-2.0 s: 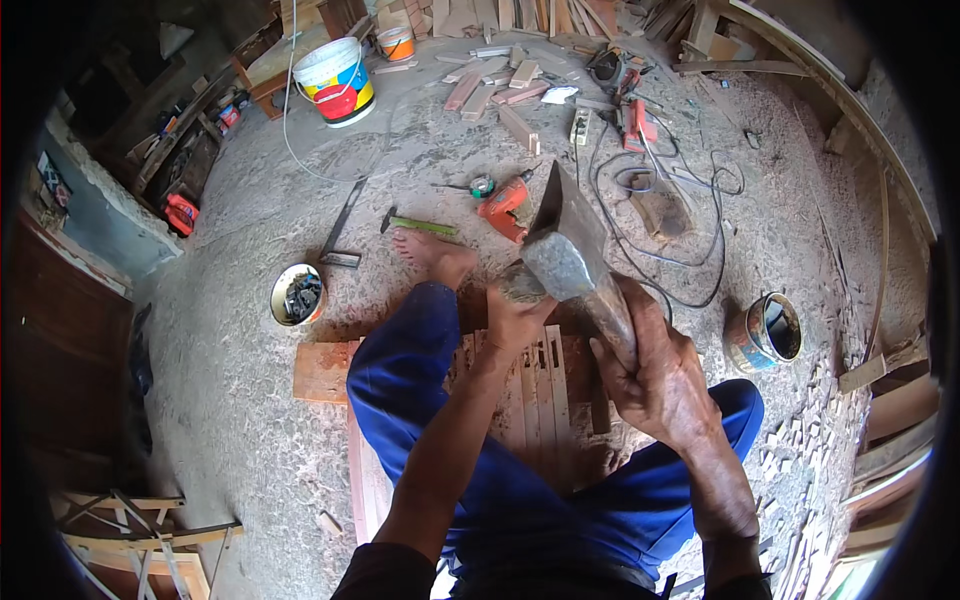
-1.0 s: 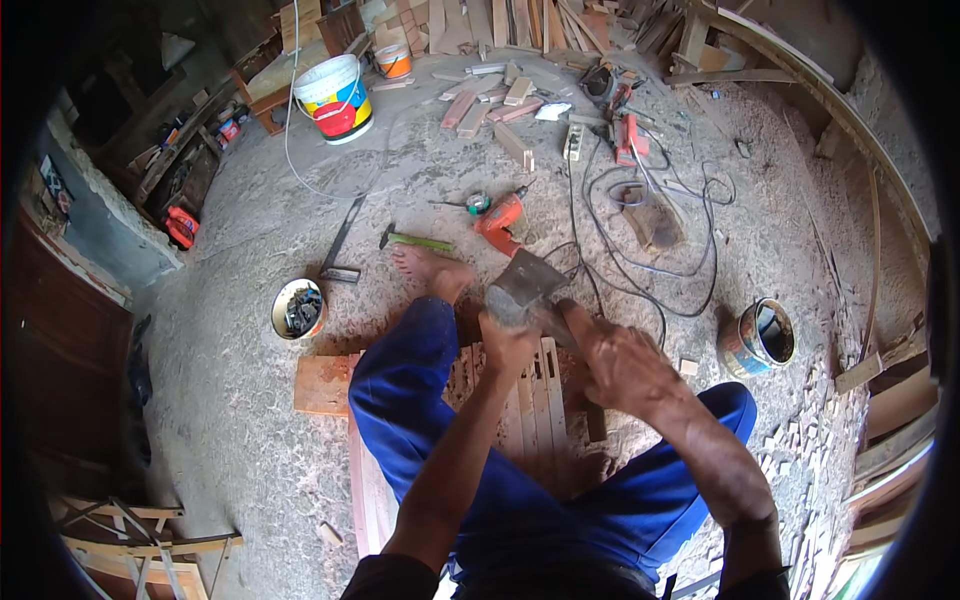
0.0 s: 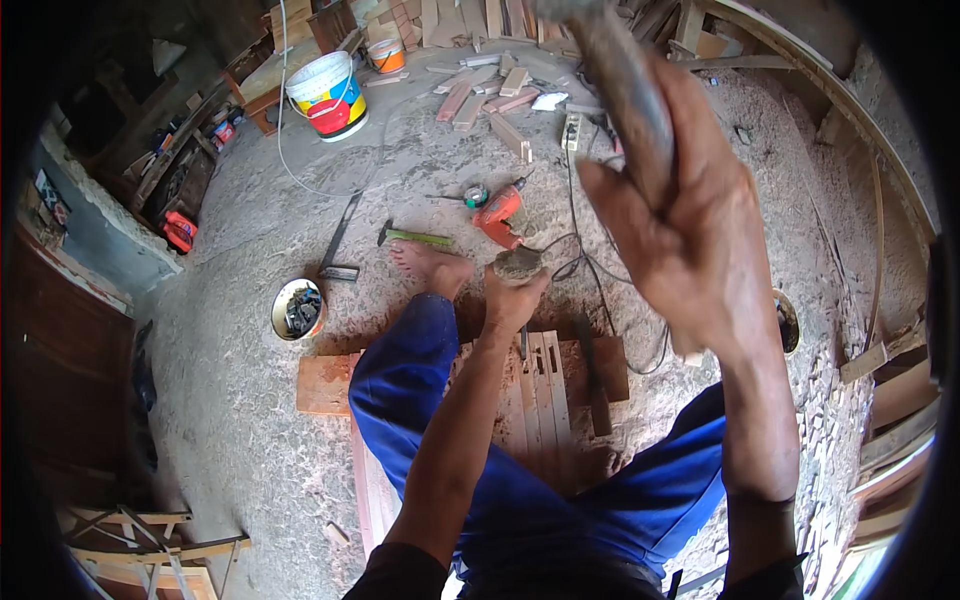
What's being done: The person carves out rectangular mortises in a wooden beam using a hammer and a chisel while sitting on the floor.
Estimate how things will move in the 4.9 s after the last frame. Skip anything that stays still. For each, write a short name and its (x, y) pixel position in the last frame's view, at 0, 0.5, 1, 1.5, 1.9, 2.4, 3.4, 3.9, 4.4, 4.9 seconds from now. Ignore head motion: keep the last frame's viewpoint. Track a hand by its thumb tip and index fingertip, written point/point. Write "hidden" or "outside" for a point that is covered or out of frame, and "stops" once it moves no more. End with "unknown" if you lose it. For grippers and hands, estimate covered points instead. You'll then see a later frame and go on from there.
wooden-handled hatchet hammer: (622, 82) (537, 200) (563, 281) (580, 292) (634, 354) (589, 406) (641, 375) (636, 375) (636, 372) (628, 367)
chisel with mushroomed wooden handle: (518, 276) (511, 261) (529, 307) (517, 276) (522, 288) (513, 263) (507, 288) (530, 283) (537, 286) (536, 288)
left hand: (546, 268)/(540, 271) (536, 259)/(532, 258) (559, 295)/(550, 280) (544, 260)/(543, 254) (536, 241)/(534, 248) (541, 217)/(532, 224) (542, 287)/(531, 285) (557, 276)/(548, 280) (569, 281)/(558, 284) (567, 287)/(558, 287)
right hand: (613, 192)/(606, 88) (602, 286)/(579, 213) (617, 327)/(594, 277) (603, 348)/(591, 306) (620, 391)/(627, 360) (598, 440)/(592, 396) (625, 385)/(632, 382) (619, 382)/(625, 378) (619, 383)/(624, 378) (611, 381)/(615, 376)

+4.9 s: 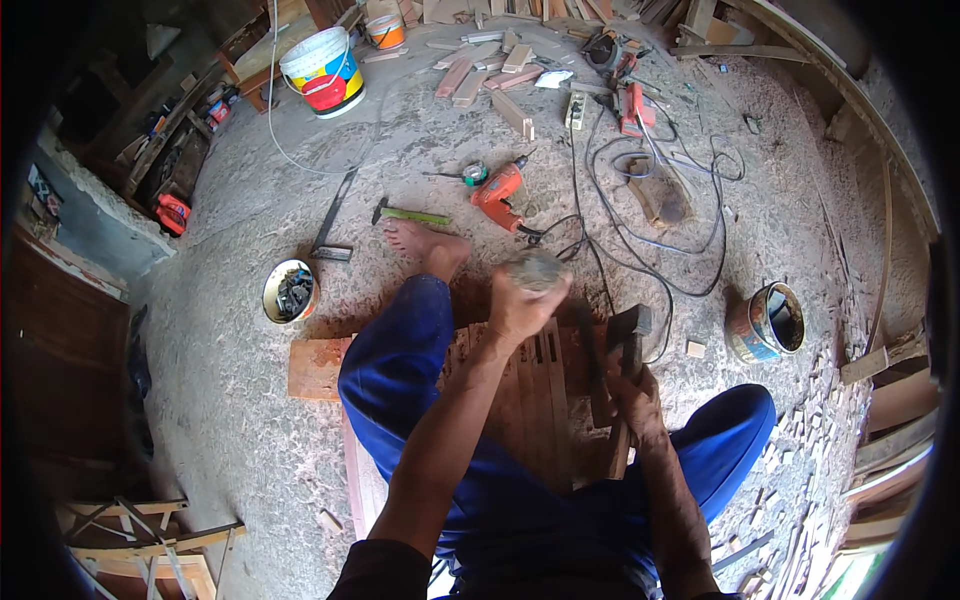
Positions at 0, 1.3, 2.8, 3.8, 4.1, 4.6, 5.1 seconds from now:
wooden-handled hatchet hammer: (630, 360) (537, 292) (602, 116) (554, 298) (672, 52) (554, 255) (632, 353)
chisel with mushroomed wooden handle: (534, 276) (499, 304) (509, 267) (522, 311) (521, 261) (513, 278) (513, 273)
left hand: (568, 275)/(558, 275) (537, 288)/(536, 271) (544, 270)/(534, 257) (538, 270)/(535, 256) (548, 263)/(543, 258) (539, 263)/(535, 253) (532, 221)/(525, 228)
right hand: (612, 375)/(616, 368) (599, 362)/(579, 283) (629, 251)/(633, 126) (614, 345)/(596, 287) (625, 229)/(606, 133) (604, 301)/(590, 241) (618, 387)/(627, 352)

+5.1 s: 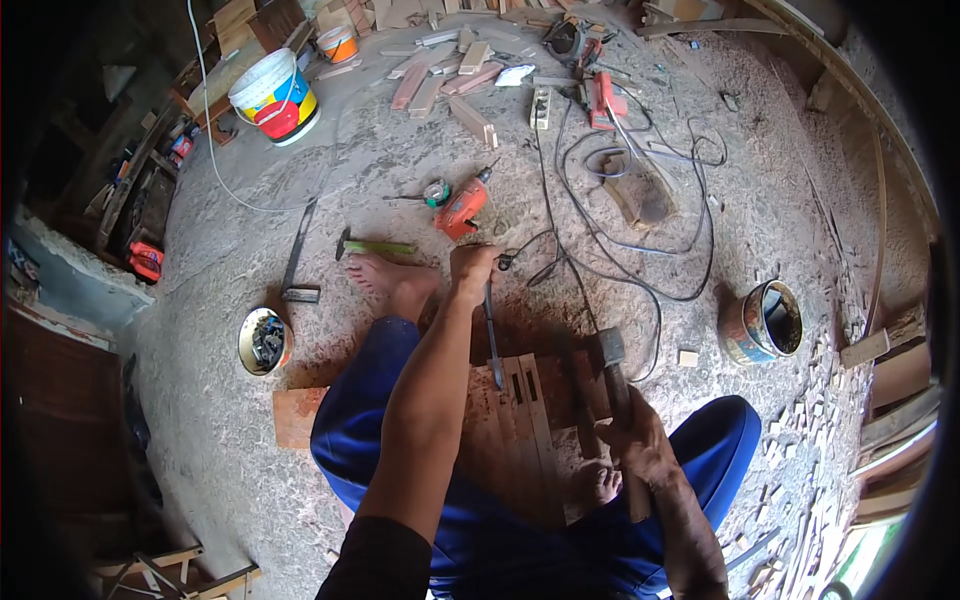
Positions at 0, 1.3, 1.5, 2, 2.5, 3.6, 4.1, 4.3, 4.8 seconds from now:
wooden-handled hatchet hammer: (618, 390) (636, 367) (634, 367) (630, 372) (582, 367) (518, 348) (680, 112) (535, 366) (511, 269)
chisel with mushroomed wooden handle: (487, 304) (480, 341) (480, 334) (474, 321) (491, 331) (481, 358) (476, 307) (490, 357) (486, 301)
left hand: (504, 245)/(496, 254) (522, 325)/(509, 341) (518, 321)/(507, 336) (513, 312)/(500, 317) (531, 332)/(514, 334) (530, 348)/(515, 318) (511, 307)/(503, 301) (530, 347)/(518, 325) (511, 300)/(509, 298)
right hand: (604, 429)/(613, 387) (613, 401)/(624, 384) (611, 403)/(621, 387) (609, 405)/(617, 388) (593, 430)/(606, 360) (576, 413)/(558, 341) (596, 330)/(588, 200) (593, 414)/(573, 357) (581, 344)/(557, 287)

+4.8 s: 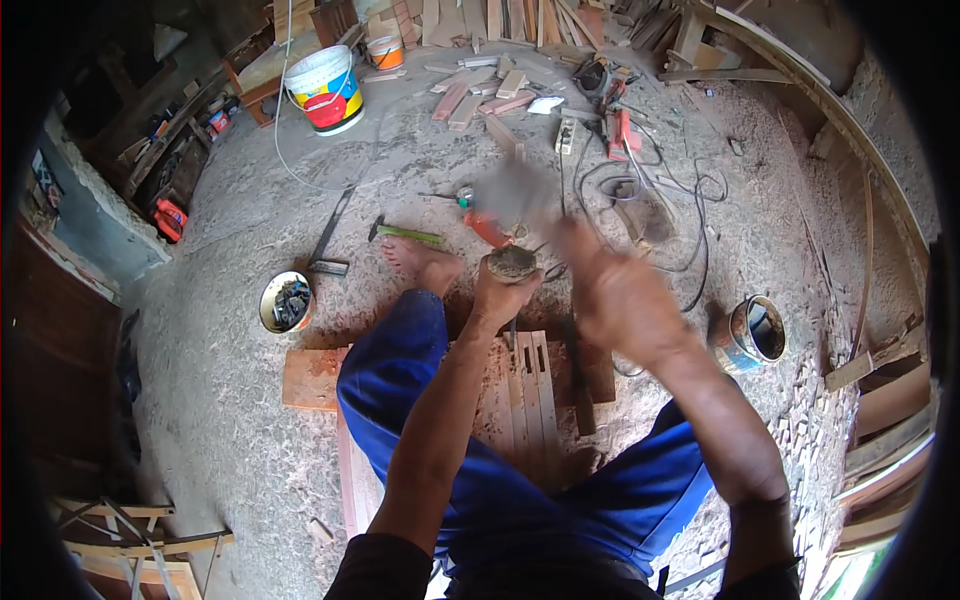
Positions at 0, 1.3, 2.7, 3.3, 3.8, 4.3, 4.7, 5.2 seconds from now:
wooden-handled hatchet hammer: (547, 225) (602, 333) (616, 396) (614, 396) (608, 357) (554, 276) (546, 281) (541, 303)
chisel with mushroomed wooden handle: (511, 274) (521, 287) (503, 285) (497, 277) (487, 277) (499, 300) (498, 287) (503, 309)
right hand: (596, 287)/(580, 242) (599, 377)/(602, 332) (600, 403)/(604, 396) (598, 405)/(602, 398) (594, 395)/(608, 356) (594, 353)/(584, 266) (594, 343)/(582, 266) (586, 361)/(571, 293)

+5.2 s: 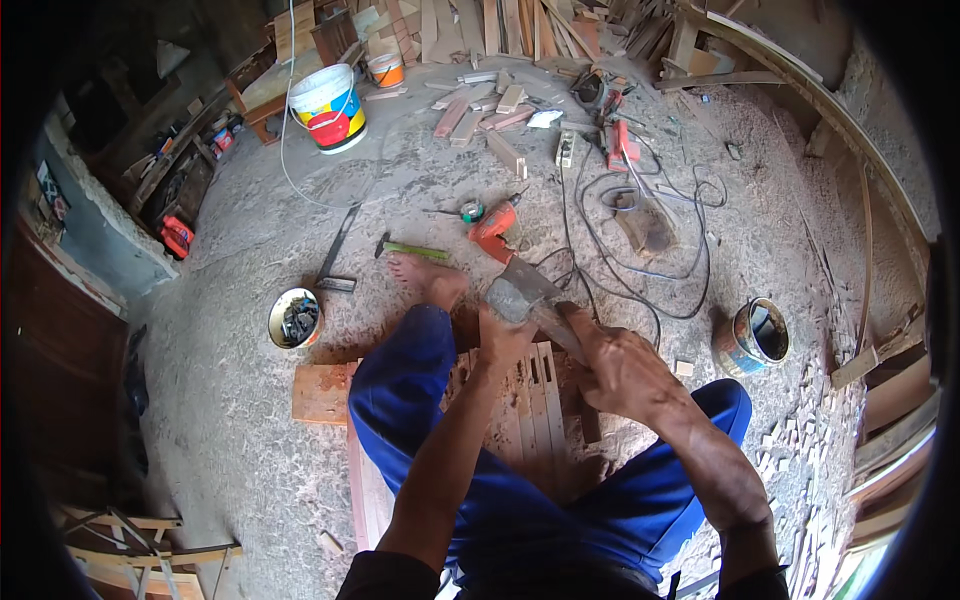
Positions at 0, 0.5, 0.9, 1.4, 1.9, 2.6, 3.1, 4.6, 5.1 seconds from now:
wooden-handled hatchet hammer: (543, 315) (539, 300) (750, 73) (572, 229) (609, 357) (613, 372) (640, 387) (629, 378) (551, 228)
chisel with mushroomed wooden handle: (507, 322) (513, 319) (508, 285) (510, 289) (517, 289) (502, 275) (482, 283) (491, 288) (511, 283)
left hand: (537, 303)/(525, 277) (547, 300)/(536, 282) (532, 278)/(524, 274) (536, 295)/(531, 286) (540, 280)/(535, 282) (530, 284)/(528, 263) (510, 259)/(495, 255) (515, 265)/(511, 264) (538, 277)/(531, 268)
right hand: (588, 368)/(571, 304) (583, 351)/(568, 304) (656, 128)/(693, 45) (601, 315)/(592, 230) (602, 394)/(609, 352) (595, 403)/(599, 379) (623, 397)/(629, 388) (609, 392)/(614, 380) (601, 304)/(582, 237)

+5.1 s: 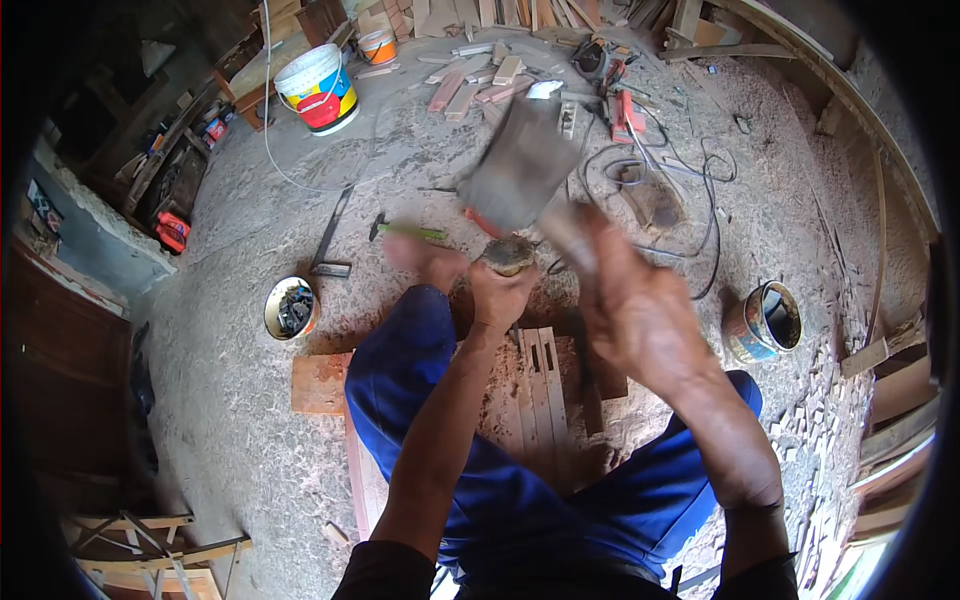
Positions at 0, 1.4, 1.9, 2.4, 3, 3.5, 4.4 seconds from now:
wooden-handled hatchet hammer: (549, 210) (562, 316) (588, 287) (649, 342) (641, 345) (635, 350) (613, 342)
chisel with mushroomed wooden handle: (509, 267) (527, 337) (509, 277) (516, 282) (499, 269) (494, 274) (525, 273)
left hand: (537, 260)/(530, 249) (549, 304)/(539, 276) (525, 236)/(524, 242) (556, 245)/(543, 252) (535, 261)/(527, 266) (516, 255)/(514, 262) (551, 277)/(545, 268)
right hand: (607, 296)/(585, 220) (603, 370)/(592, 301) (608, 335)/(602, 299) (630, 381)/(640, 356) (621, 382)/(629, 359) (616, 386)/(624, 360) (608, 382)/(626, 329)

